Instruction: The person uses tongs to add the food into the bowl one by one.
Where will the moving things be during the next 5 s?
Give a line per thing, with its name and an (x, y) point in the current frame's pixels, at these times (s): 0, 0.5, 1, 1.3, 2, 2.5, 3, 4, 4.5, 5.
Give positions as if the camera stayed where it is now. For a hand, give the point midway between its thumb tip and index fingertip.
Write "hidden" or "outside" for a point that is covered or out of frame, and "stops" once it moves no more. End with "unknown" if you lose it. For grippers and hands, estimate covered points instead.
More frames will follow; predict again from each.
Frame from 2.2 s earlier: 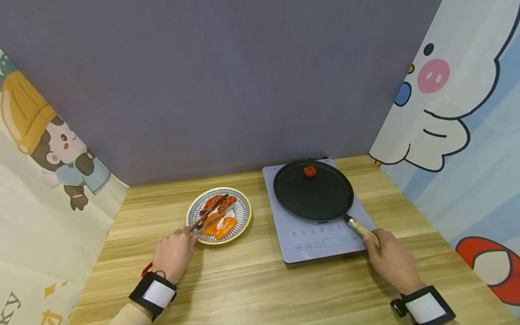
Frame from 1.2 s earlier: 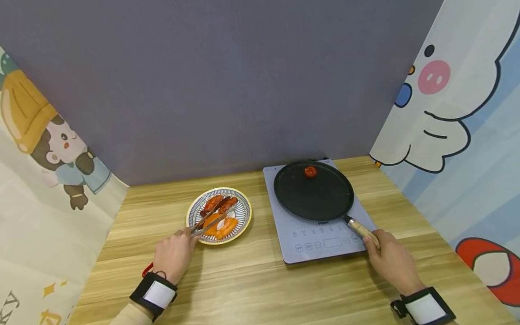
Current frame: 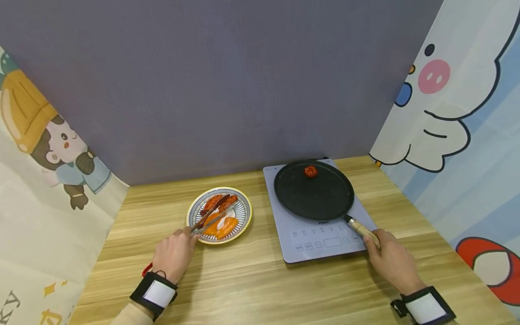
metal tongs with red handle: (194, 231) (194, 230) (197, 227) (199, 225) (205, 220) (214, 214) (231, 208) (252, 199) (256, 196) (258, 195)
small red chicken wing: (229, 202) (229, 201) (232, 198) (234, 196) (242, 192) (251, 188) (269, 184) (288, 178) (289, 177) (292, 177)
left hand: (194, 237) (195, 236) (197, 234) (199, 232) (207, 226) (216, 221) (233, 215) (253, 205) (257, 201) (260, 200)

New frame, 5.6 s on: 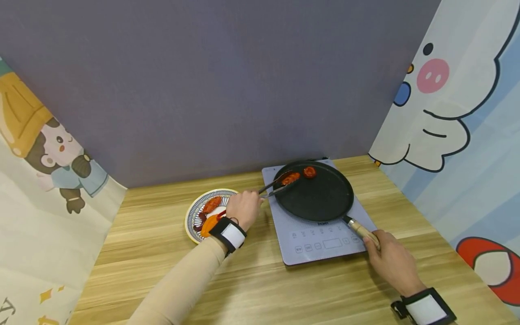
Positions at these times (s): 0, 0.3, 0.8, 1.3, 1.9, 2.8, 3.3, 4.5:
metal tongs with red handle: (259, 195) (259, 195) (259, 195) (258, 195) (257, 197) (248, 207) (242, 212) (219, 230)
left hand: (261, 202) (261, 202) (261, 203) (260, 203) (259, 205) (251, 214) (245, 220) (224, 233)

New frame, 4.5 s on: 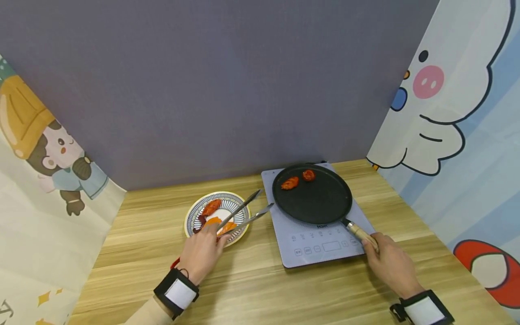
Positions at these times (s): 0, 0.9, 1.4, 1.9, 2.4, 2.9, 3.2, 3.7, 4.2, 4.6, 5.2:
metal tongs with red handle: (219, 232) (202, 237) (192, 240) (183, 240) (177, 240) (178, 237) (178, 236) (180, 235) stops
left hand: (224, 235) (208, 240) (196, 241) (186, 243) (179, 244) (180, 244) (180, 242) (182, 241) (188, 239) stops

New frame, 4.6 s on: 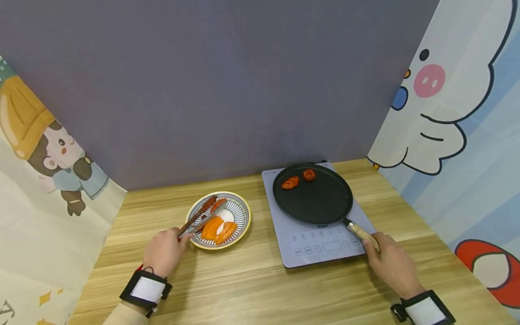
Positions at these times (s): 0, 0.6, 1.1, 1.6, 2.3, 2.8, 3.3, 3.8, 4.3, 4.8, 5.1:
metal tongs with red handle: (182, 233) (182, 233) (183, 234) (186, 234) (187, 234) (188, 232) (194, 229) (205, 226) (214, 222) (223, 219) (227, 218)
longer red chicken wing: (217, 205) (218, 205) (219, 204) (222, 203) (224, 203) (227, 201) (234, 198) (246, 196) (255, 193) (264, 192) (270, 189)
left hand: (186, 241) (187, 241) (188, 242) (189, 241) (190, 240) (192, 237) (199, 234) (210, 230) (219, 227) (227, 226) (232, 222)

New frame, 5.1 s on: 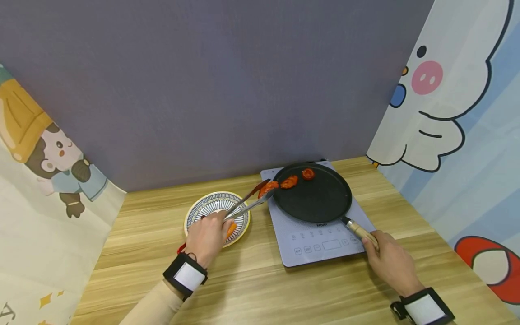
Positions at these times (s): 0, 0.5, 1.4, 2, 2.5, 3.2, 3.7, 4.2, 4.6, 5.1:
metal tongs with red handle: (226, 218) (235, 214) (265, 206) (280, 199) (285, 197) (290, 195) stops
longer red chicken wing: (268, 189) (276, 187) (305, 186) (317, 183) (320, 181) stops
left hand: (231, 222) (239, 219) (268, 211) (282, 205) (288, 201) (293, 200) stops

